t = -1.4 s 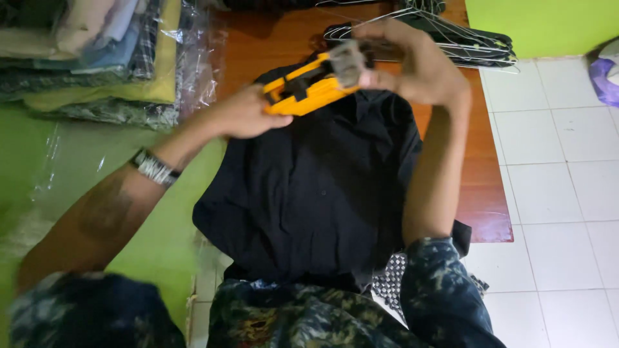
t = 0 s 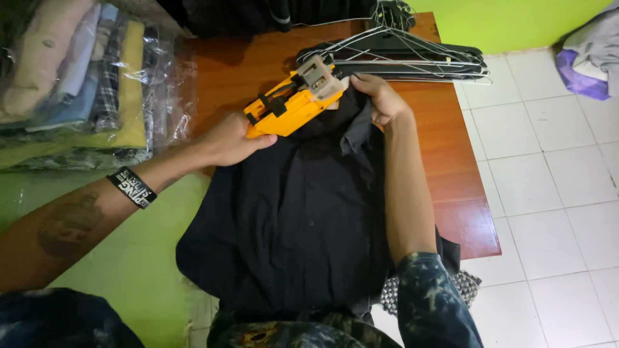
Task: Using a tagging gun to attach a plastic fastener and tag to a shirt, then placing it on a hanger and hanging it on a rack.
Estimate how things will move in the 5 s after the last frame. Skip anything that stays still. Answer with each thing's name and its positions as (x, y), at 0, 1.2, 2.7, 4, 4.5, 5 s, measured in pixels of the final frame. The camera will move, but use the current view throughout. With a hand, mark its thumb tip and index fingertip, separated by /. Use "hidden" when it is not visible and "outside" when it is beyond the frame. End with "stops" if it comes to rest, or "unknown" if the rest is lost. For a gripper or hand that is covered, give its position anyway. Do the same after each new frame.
orange tagging gun: (293, 102) (262, 73) (476, 127) (484, 171) stops
black button-up shirt: (305, 208) (305, 201) (338, 198) (342, 205) stops
white wire hanger: hidden hidden (388, 16) (388, 16) (383, 22) (384, 50)
left hand: (273, 140)/(278, 124) (262, 118)/(268, 123) (344, 155)/(340, 128) (344, 65)/(336, 50) (336, 26)/(333, 25) (339, 43)/(338, 48)
right hand: (355, 77)/(345, 76) (351, 77)/(339, 71) (505, 128)/(498, 111) (512, 77)/(525, 75) (485, 67)/(488, 70) (518, 80)/(517, 85)

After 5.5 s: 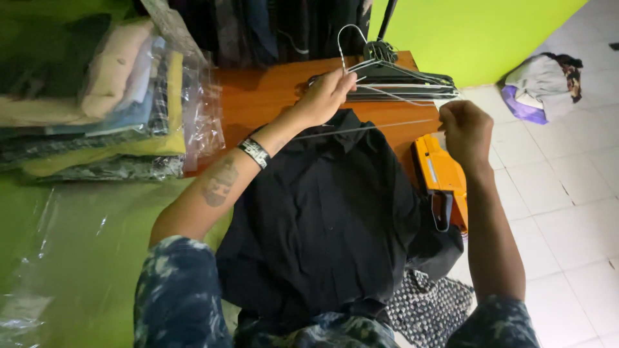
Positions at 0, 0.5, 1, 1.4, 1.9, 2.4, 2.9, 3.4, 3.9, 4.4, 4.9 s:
black button-up shirt: (324, 217) (318, 216) (319, 216) (316, 215) (320, 221) (320, 221) (324, 214) (322, 215) (321, 211) stops
white wire hanger: (356, 102) (282, 88) (284, 89) (289, 95) (305, 111) (335, 112) (355, 105) (365, 116) (376, 118) (376, 115) (377, 113)
left hand: (355, 79)/(349, 92) (293, 56)/(284, 63) (295, 58)/(286, 67) (297, 64)/(290, 76) (315, 80)/(306, 95) (345, 95)/(340, 103) (339, 79)/(347, 78) (314, 122)/(309, 120) (294, 117)/(289, 108) (270, 111)/(267, 112) (290, 129)/(290, 118)
right hand: (443, 110)/(442, 111) (354, 114)/(360, 114) (361, 108)/(362, 101) (358, 97)/(356, 98) (371, 148)/(362, 116) (363, 138)/(356, 123) (365, 124)/(361, 104) (362, 103)/(374, 109) (373, 105)/(374, 104) (373, 104)/(372, 98) (375, 105)/(368, 99)

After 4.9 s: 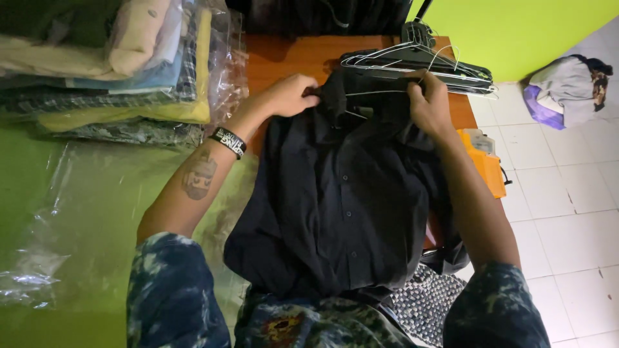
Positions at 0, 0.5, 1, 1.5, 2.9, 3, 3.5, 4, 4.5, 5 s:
black button-up shirt: (340, 186) (342, 188) (337, 188) (330, 190) (339, 205) (339, 204) (337, 199) stops
white wire hanger: (414, 95) (373, 92) (344, 87) (332, 98) stops
left hand: (319, 102)/(320, 89) (330, 97)/(322, 94) (306, 98)/(302, 92) (297, 101)/(314, 70) (339, 110)/(326, 101) (339, 110)/(326, 102) (338, 107)/(331, 107) (344, 106)/(337, 105) stops
right hand: (414, 85)/(406, 78) (391, 94)/(394, 79) (394, 70)/(401, 78) (383, 87)/(391, 69) (351, 111)/(350, 104) (350, 111)/(351, 106) (351, 104)/(357, 105) (350, 108)/(357, 100) (348, 112)/(352, 104) (347, 112)/(350, 102)

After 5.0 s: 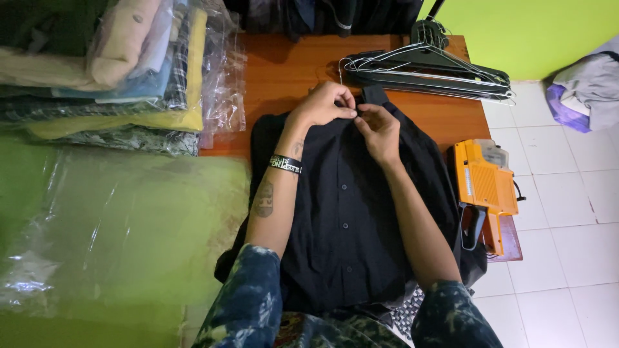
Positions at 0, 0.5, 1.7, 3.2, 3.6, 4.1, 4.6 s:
left hand: (354, 116)/(352, 110) (354, 116)/(353, 110) (353, 115)/(352, 110) (352, 123)/(350, 117) (354, 125)/(352, 118) (345, 120)/(347, 104) (329, 110)/(337, 95)
right hand: (357, 119)/(360, 108) (355, 120)/(362, 108) (366, 118)/(374, 111) (358, 123)/(364, 122) (362, 121)/(365, 123) (358, 123)/(357, 116) (367, 109)/(350, 83)

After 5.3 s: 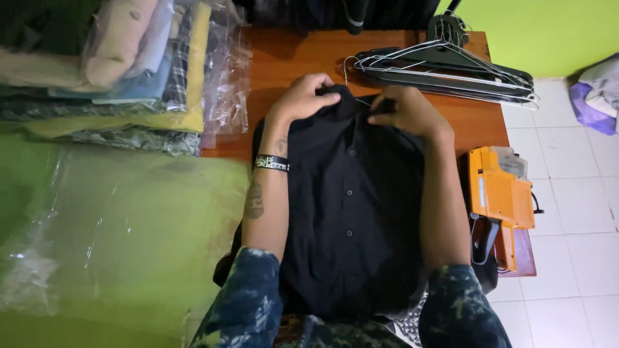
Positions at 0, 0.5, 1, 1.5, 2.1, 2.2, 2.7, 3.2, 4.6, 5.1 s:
left hand: (339, 103)/(334, 92) (337, 85)/(336, 92) (356, 97)/(349, 94) (357, 95)/(353, 93) (357, 98)/(355, 94) (357, 96)/(355, 93) (350, 108)/(351, 91) (356, 102)/(351, 92) (355, 105)/(355, 93) (348, 94)/(349, 85)
right hand: (373, 121)/(374, 106) (376, 104)/(381, 93) (361, 110)/(365, 100) (363, 107)/(362, 99) (358, 107)/(361, 98) (357, 106)/(362, 96) (361, 105)/(361, 92) (359, 101)/(362, 91) (361, 100)/(360, 103) (358, 96)/(360, 90)

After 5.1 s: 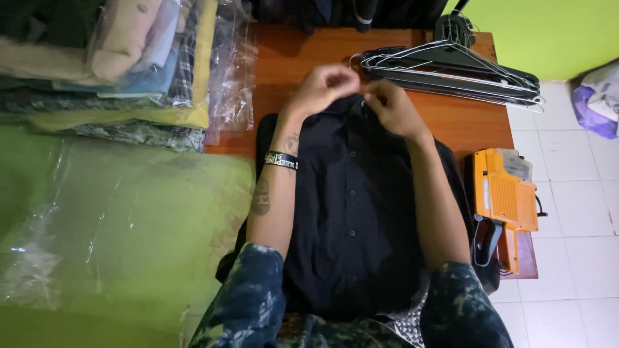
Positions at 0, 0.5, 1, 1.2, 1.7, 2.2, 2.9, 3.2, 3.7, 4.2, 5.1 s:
black button-up shirt: (352, 211) (352, 203) (353, 198) (351, 191) (365, 183) (357, 176) (353, 159) (345, 172) (345, 185) (361, 188) (342, 151)
white wire hanger: (355, 100) (362, 89) (366, 80) (376, 73) (406, 53) (405, 34) outside outside (402, 29) (413, 29) (397, 16)
left hand: (357, 92)/(357, 83) (364, 73)/(364, 72) (367, 57)/(367, 59) (383, 52)/(384, 50) (407, 36)/(405, 12) (323, 61)/(317, 55) (293, 29)/(278, 33) (296, 35)/(286, 34) (302, 61)/(293, 58) (306, 58)/(293, 55) (283, 38)/(282, 36)
right hand: (367, 94)/(368, 88) (379, 117)/(384, 72) (398, 105)/(405, 75) (405, 96)/(414, 77) (441, 68)/(471, 64) (472, 67)/(476, 66) (567, 81)/(549, 75) (506, 110)/(508, 64) (475, 76)/(484, 79) (491, 90)/(501, 75) (456, 67)/(451, 71)

